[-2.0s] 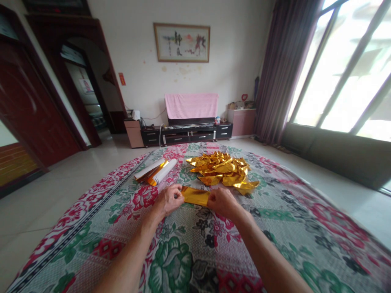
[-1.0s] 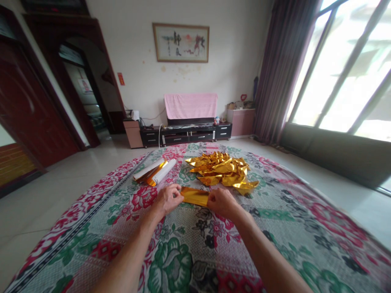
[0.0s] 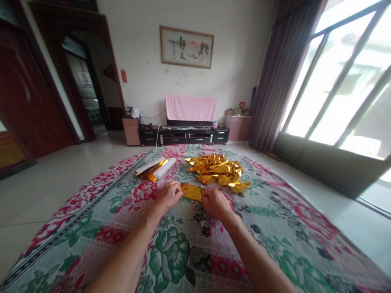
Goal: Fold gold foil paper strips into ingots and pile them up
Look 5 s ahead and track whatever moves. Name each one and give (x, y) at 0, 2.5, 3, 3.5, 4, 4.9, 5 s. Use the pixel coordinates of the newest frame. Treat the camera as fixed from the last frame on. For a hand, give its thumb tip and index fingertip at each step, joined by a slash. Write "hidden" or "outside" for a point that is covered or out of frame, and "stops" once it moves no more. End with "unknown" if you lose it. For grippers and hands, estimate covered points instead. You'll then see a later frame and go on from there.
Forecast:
gold foil paper sheet with white back: (192, 192) (193, 193) (194, 192) (192, 192) (192, 193) (192, 184) (193, 184)
right hand: (207, 197)/(204, 201) (204, 200)/(206, 202) (204, 200)/(208, 189) (205, 199)/(205, 196) (206, 200)/(205, 201) (200, 199)/(198, 197) (199, 199)/(197, 197)

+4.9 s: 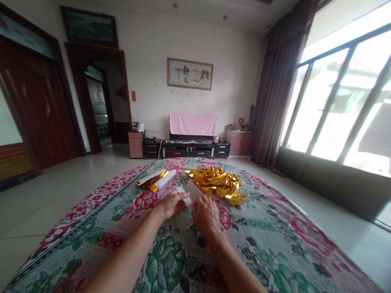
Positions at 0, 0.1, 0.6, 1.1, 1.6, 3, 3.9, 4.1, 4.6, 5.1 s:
gold foil paper sheet with white back: (191, 194) (191, 194) (187, 194) (190, 200) (190, 199) (192, 210) stops
right hand: (197, 209)/(196, 207) (197, 209)/(195, 207) (188, 216)/(185, 208) (201, 197)/(196, 198) (197, 198)/(193, 198) (202, 195)/(198, 196) (197, 204)/(196, 207) (196, 205)/(196, 208) (195, 209)/(194, 208) (193, 215)/(194, 208)

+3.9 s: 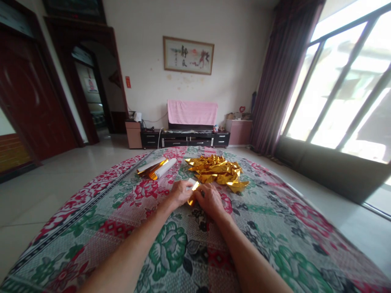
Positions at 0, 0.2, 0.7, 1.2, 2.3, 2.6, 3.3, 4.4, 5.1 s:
left hand: (191, 191)/(195, 187) (190, 192)/(193, 189) (190, 195)/(195, 199) (188, 197)/(195, 196) (190, 198)/(194, 196) (193, 198)/(194, 196) (184, 185)/(182, 186) (187, 184)/(191, 184) (187, 185)/(193, 184)
right hand: (198, 191)/(197, 194) (198, 193)/(197, 195) (196, 196)/(196, 196) (195, 201)/(195, 195) (194, 206)/(194, 194) (198, 198)/(196, 196) (196, 192)/(195, 193) stops

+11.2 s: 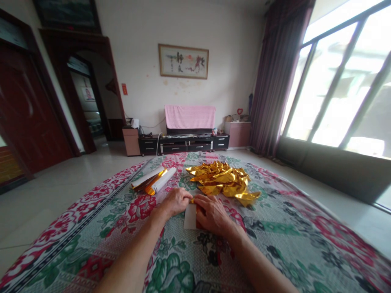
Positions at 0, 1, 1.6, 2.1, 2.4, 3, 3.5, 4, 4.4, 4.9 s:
left hand: (186, 199)/(194, 201) (179, 218)/(189, 212) (181, 225)/(190, 217) (185, 215)/(193, 215) (184, 217)/(191, 216) (183, 220)/(190, 220) (186, 223)/(190, 222) (188, 227)/(192, 223) (189, 226)/(191, 224) (191, 224)/(191, 222)
right hand: (199, 210)/(193, 207) (199, 211)/(194, 207) (197, 219)/(192, 205) (196, 219)/(192, 206) (196, 220)/(192, 204) (195, 218)/(192, 205) (198, 219)/(193, 206) (199, 224)/(192, 210) stops

